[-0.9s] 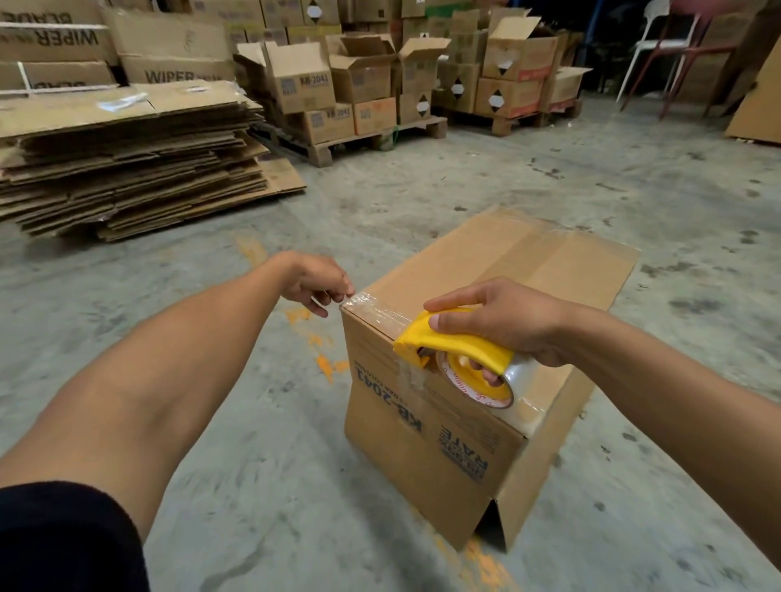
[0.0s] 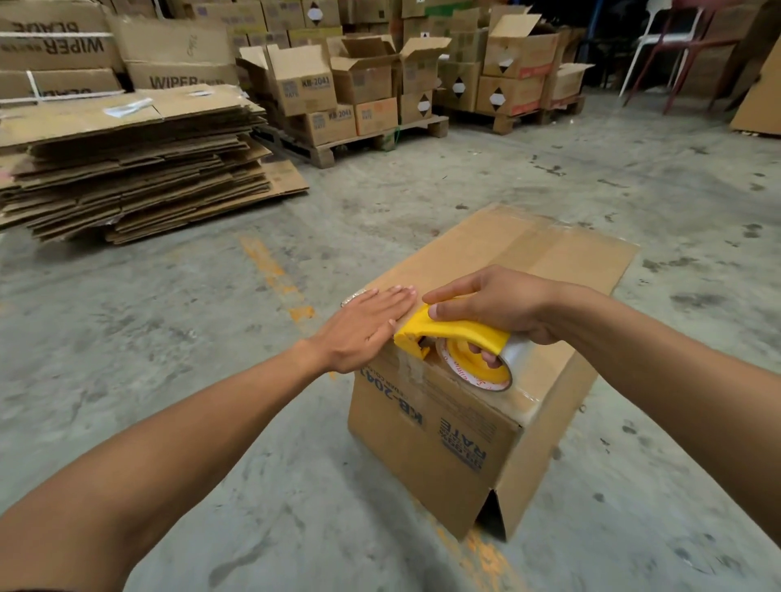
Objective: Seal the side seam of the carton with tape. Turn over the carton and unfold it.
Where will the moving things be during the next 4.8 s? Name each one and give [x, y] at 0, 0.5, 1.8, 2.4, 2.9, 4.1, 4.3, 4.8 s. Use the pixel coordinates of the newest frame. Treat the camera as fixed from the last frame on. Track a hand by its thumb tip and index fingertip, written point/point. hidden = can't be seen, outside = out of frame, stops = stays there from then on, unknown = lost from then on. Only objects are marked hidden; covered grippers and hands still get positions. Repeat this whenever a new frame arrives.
brown cardboard carton with blue print: [486, 364] [486, 364] [486, 364] [486, 364] [486, 364] [435, 359] [428, 355] [436, 349]
yellow tape dispenser with tape roll: [464, 347] [595, 438] [723, 555] [750, 582] outside outside hidden hidden
left hand: [394, 317]/[411, 290] [406, 322]/[418, 294] [483, 365]/[505, 338] [534, 400]/[530, 345] [545, 396]/[539, 360] [392, 398]/[413, 366] [332, 384]/[349, 333] [311, 322]/[275, 301]
right hand: [427, 311]/[419, 299] [527, 374]/[507, 354] [614, 435]/[575, 415] [646, 494]/[640, 498] [618, 556]/[575, 501] [501, 297]/[494, 275] [485, 279]/[487, 261] [484, 252]/[508, 240]

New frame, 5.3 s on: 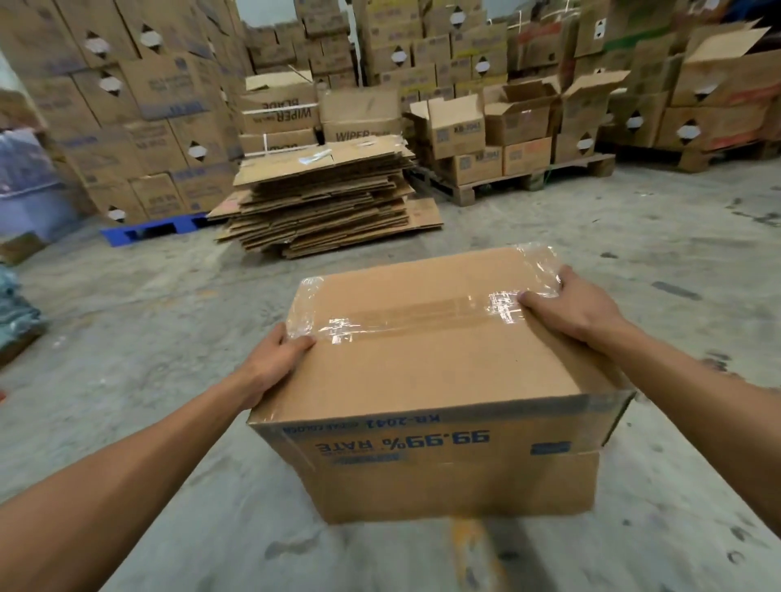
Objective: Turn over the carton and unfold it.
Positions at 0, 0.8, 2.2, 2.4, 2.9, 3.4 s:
brown cardboard carton with blue print: [439, 381] [403, 381] [387, 329] [386, 347] [382, 362] [381, 366]
left hand: [313, 329]/[299, 323] [282, 376]/[260, 354] [275, 368]/[252, 339] [291, 420]/[252, 371] [300, 434]/[266, 398] [301, 428]/[264, 418]
right hand: [519, 289]/[555, 278] [513, 324]/[537, 306] [495, 327]/[507, 288] [493, 375]/[511, 316] [486, 389]/[504, 339] [480, 390]/[505, 359]

